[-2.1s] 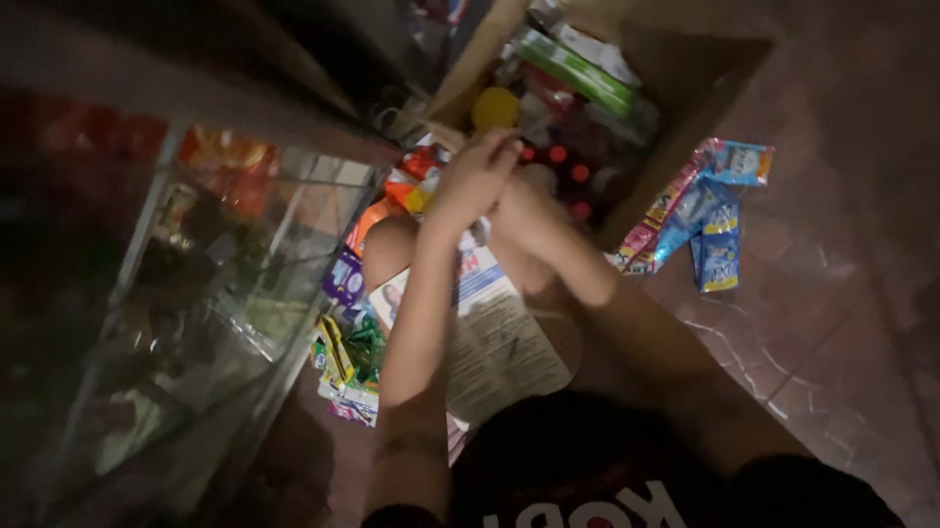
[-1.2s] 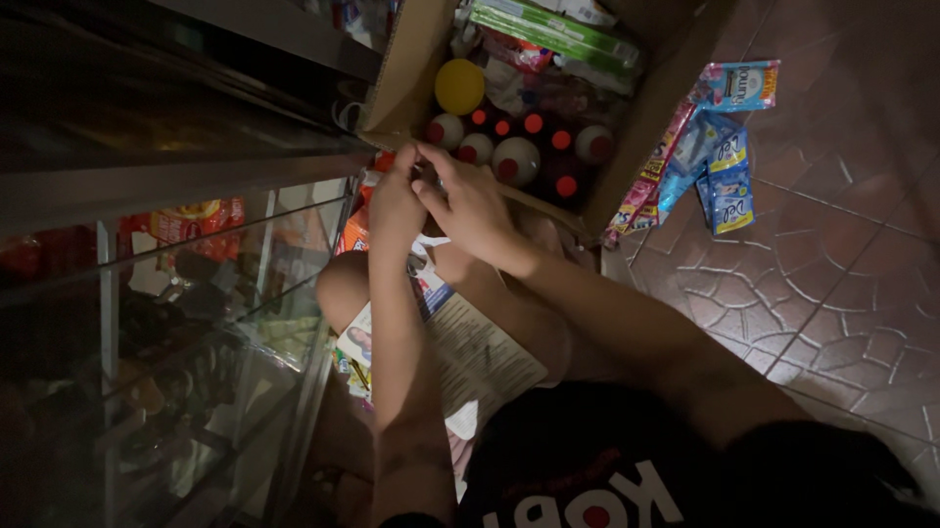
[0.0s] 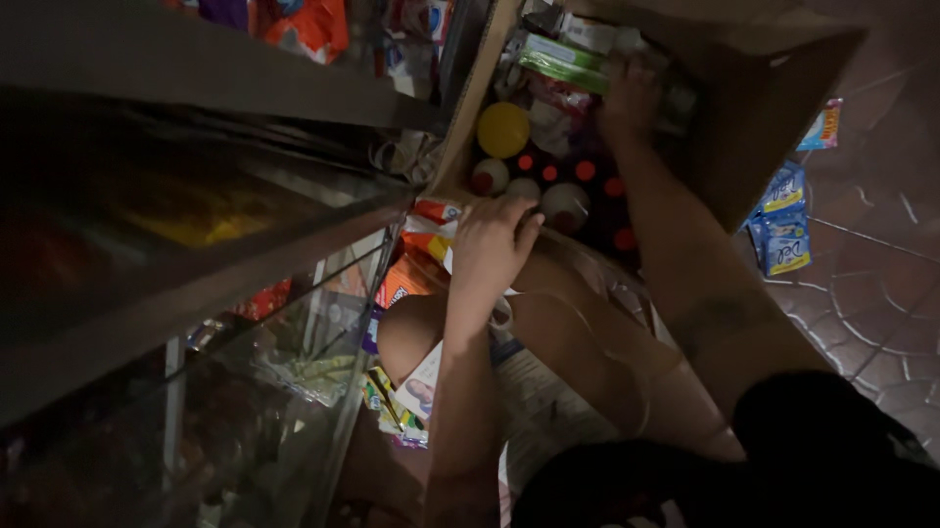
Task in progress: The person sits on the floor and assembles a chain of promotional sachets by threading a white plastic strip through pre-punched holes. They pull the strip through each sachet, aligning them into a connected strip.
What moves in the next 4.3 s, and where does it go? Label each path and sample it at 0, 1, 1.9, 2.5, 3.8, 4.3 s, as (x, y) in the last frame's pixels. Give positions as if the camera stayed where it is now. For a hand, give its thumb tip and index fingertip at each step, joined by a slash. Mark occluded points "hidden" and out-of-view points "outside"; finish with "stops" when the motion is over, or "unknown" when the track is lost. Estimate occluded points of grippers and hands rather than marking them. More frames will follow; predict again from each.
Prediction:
long green packet: (599, 73) (584, 133) stops
white and orange sachet strip: (587, 34) (597, 44) (497, 83) (454, 235) (452, 154) (436, 120)
left hand: (538, 218)/(530, 204) (533, 211)/(524, 197) (487, 217)/(462, 181) (406, 242)/(430, 195) (460, 200)/(415, 162) (480, 180)/(452, 146)
right hand: (604, 94)/(619, 60) (630, 37)/(618, 35) (496, 134)/(494, 104) (499, 243)/(501, 194) (496, 167)/(478, 144) (516, 99)/(507, 89)

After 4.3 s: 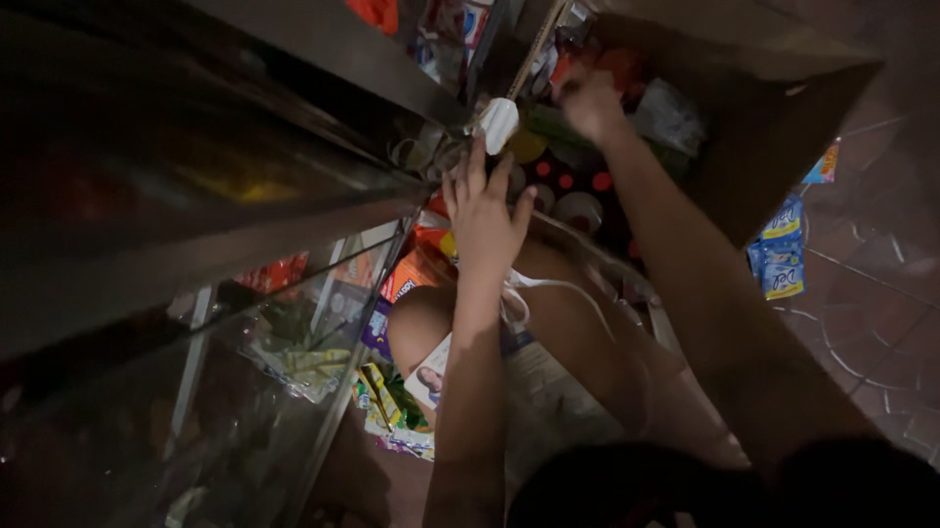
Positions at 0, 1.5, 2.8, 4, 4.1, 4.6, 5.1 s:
long green packet: (602, 144) (602, 144) (602, 144) (622, 170) (619, 166) (641, 112) hidden
white and orange sachet strip: (496, 125) (496, 130) (493, 181) (506, 148) stops
white and purple sachet strip: hidden (661, 87) (555, 158) (544, 103) stops
left hand: (531, 192)/(508, 153) (502, 166)/(504, 153) (484, 220)/(488, 210) (562, 242)/(554, 215) (563, 239)/(554, 212) (563, 233)/(553, 208) (572, 233)/(559, 207)
right hand: (562, 112)/(554, 101) (675, 43)/(670, 42) (668, 197)/(651, 193) (597, 178)/(611, 133) (598, 185)/(612, 136) (628, 128)/(668, 102) (630, 123)/(638, 100)

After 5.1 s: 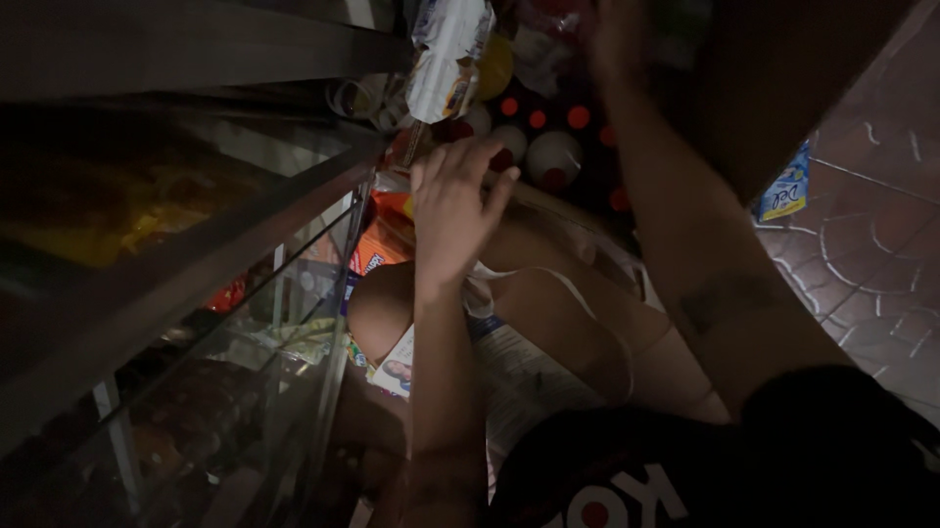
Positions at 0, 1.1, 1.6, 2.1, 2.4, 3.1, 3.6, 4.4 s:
Cream Silk sachet bundle: hidden hidden hidden hidden hidden (559, 44) (397, 308) (408, 387)
white paper label strip: hidden hidden hidden hidden hidden (537, 62) (429, 319) (429, 407)
left hand: (513, 172)/(496, 143) (503, 158)/(473, 114) (511, 156)/(485, 115) (522, 159)/(496, 114) (516, 162)/(490, 117) (462, 142)/(454, 114) (429, 308)/(425, 276) (392, 406)/(381, 381)
right hand: (587, 17)/outside (498, 69)/(496, 49) (548, 38)/(546, 21) (520, 11)/outside outside outside (478, 342)/(457, 311) (441, 395)/(413, 358)

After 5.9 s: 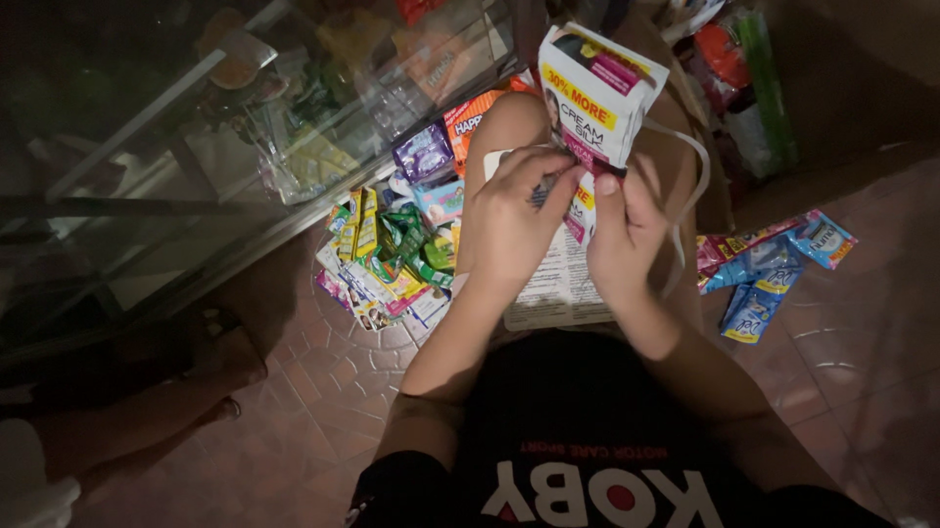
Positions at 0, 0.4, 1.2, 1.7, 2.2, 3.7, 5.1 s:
Cream Silk sachet bundle: (587, 135) (579, 137) (636, 137) (623, 143) (596, 133) (578, 135) (576, 146)
white paper label strip: (570, 179) (577, 171) (593, 154) (593, 173) (580, 180) (585, 196) (655, 143)
left hand: (576, 171)/(567, 163) (566, 170)/(554, 166) (540, 162)/(539, 135) (556, 166)/(551, 112) (620, 216)/(537, 93) (599, 199)/(580, 142) (566, 190)/(534, 136)
right hand: (604, 176)/(593, 154) (595, 183)/(589, 159) (680, 162)/(658, 133) (680, 153)/(653, 124) (654, 164)/(626, 151) (644, 172)/(651, 164) (783, 119)/(768, 107)

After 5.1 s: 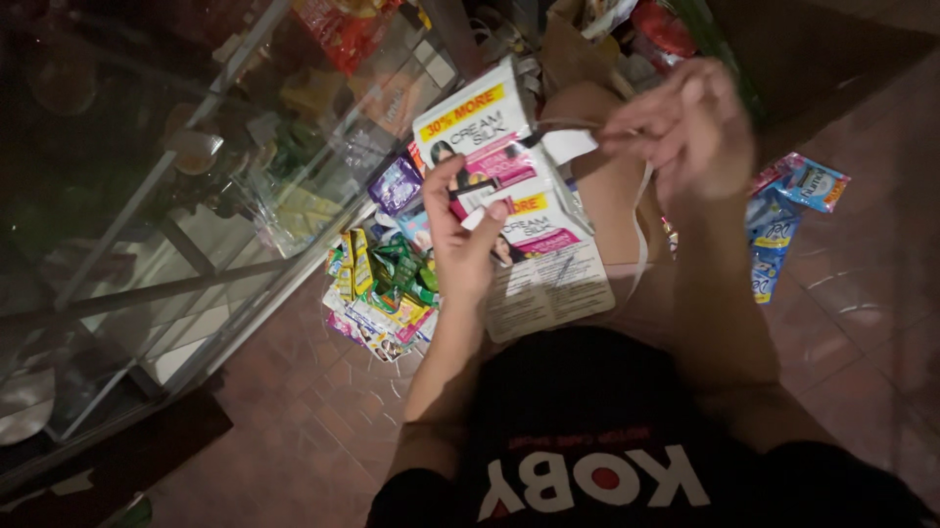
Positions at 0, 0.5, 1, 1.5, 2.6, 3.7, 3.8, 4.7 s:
Cream Silk sachet bundle: (499, 164) (544, 163) (553, 187) (561, 183) (512, 149) (562, 211) (573, 217) (547, 247)
white paper label strip: (567, 145) (556, 162) (557, 174) (590, 157) (651, 101) (586, 125) (593, 121) (637, 45)
left hand: (504, 204)/(465, 164) (531, 203)/(523, 157) (552, 218)/(554, 197) (559, 215)/(563, 196) (478, 179)/(492, 159) (541, 207)/(551, 222) (543, 215)/(558, 225) (526, 259)/(506, 229)
right hand: (666, 100)/(653, 91) (555, 164)/(556, 155) (551, 176)/(549, 171) (592, 156)/(578, 144) (714, 77)/(671, 77) (647, 69)/(607, 80) (651, 58)/(616, 69) (690, 27)/(636, 32)

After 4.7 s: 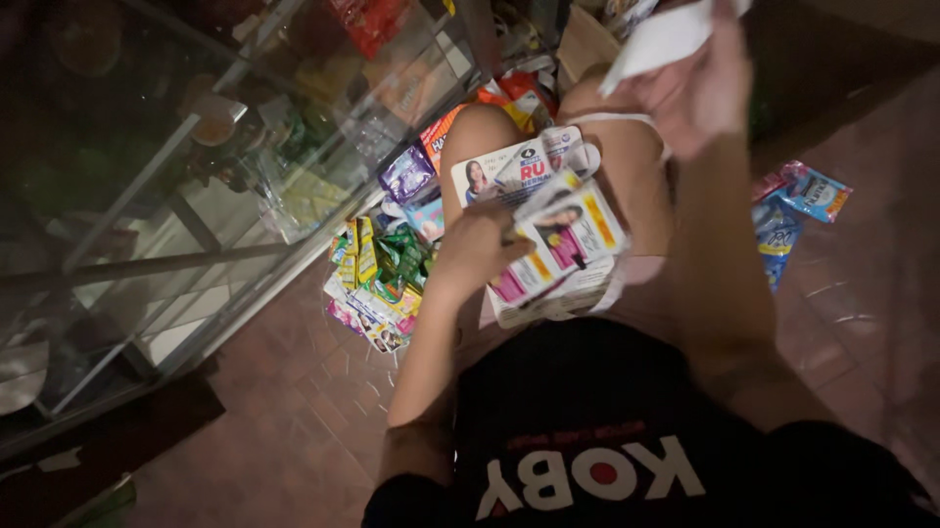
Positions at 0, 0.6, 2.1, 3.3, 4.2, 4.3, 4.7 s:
Cream Silk sachet bundle: (558, 242) (547, 243) (480, 251) (513, 229) (354, 197) (354, 205) (372, 258)
white paper label strip: (668, 40) (739, 44) hidden (616, 205) (617, 248) (621, 262) hidden
printed flyer: (529, 198) (529, 198) (529, 198) (560, 272) (445, 204) (444, 208) (433, 293)
left hand: (535, 252)/(516, 220) (523, 111)/(537, 86) (453, 236)/(423, 215) (491, 206)/(442, 161) (311, 175)/(322, 146) (320, 184)/(330, 154) (361, 197)/(367, 170)
right hand: (725, 24)/(669, 26) (827, 6)/(805, 10) (618, 164)/(620, 148) (654, 166)/(640, 162) (589, 208)/(610, 169) (593, 220)/(616, 173) (522, 287)/(505, 270)

